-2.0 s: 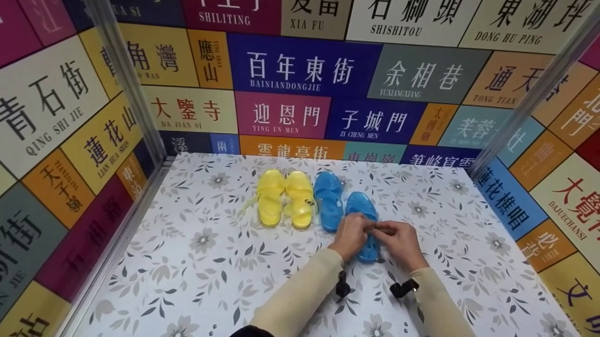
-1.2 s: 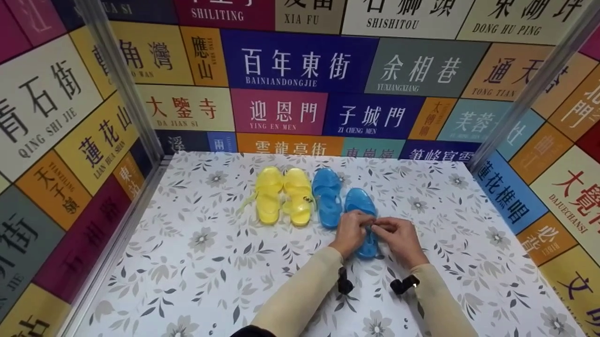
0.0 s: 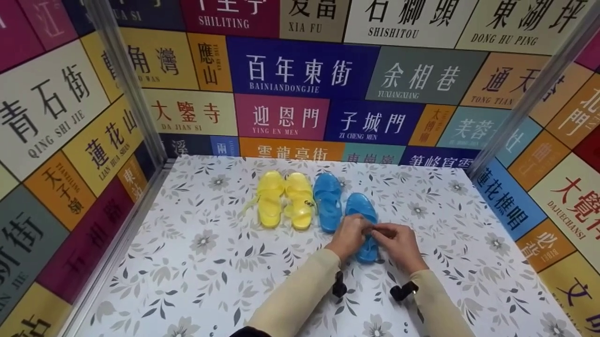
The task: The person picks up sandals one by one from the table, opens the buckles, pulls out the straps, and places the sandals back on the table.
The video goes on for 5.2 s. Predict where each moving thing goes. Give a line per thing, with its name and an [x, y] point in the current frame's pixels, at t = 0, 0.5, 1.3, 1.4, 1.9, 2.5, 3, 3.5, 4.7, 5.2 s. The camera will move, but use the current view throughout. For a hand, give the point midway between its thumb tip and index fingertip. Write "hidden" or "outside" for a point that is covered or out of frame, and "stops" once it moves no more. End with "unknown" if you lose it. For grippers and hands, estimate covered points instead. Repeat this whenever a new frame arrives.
left hand: [374, 224] [376, 221] [376, 225] [376, 224] [374, 221] [372, 224] [370, 221] [367, 221] [363, 237] [370, 245]
right hand: [377, 224] [378, 224] [376, 225] [376, 225] [377, 225] [378, 225] [379, 224] [380, 224] [381, 238] [380, 242]

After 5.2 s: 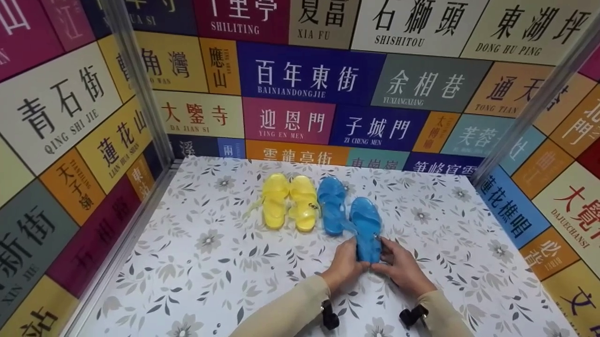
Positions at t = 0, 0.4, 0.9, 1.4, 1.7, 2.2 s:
blue plastic sandal: [367, 228] [366, 225] [366, 215] [365, 209] [363, 206] hidden
left hand: [373, 248] [372, 243] [369, 230] [365, 221] [364, 219] unknown
right hand: [383, 246] [381, 240] [381, 230] [380, 223] [379, 220] unknown

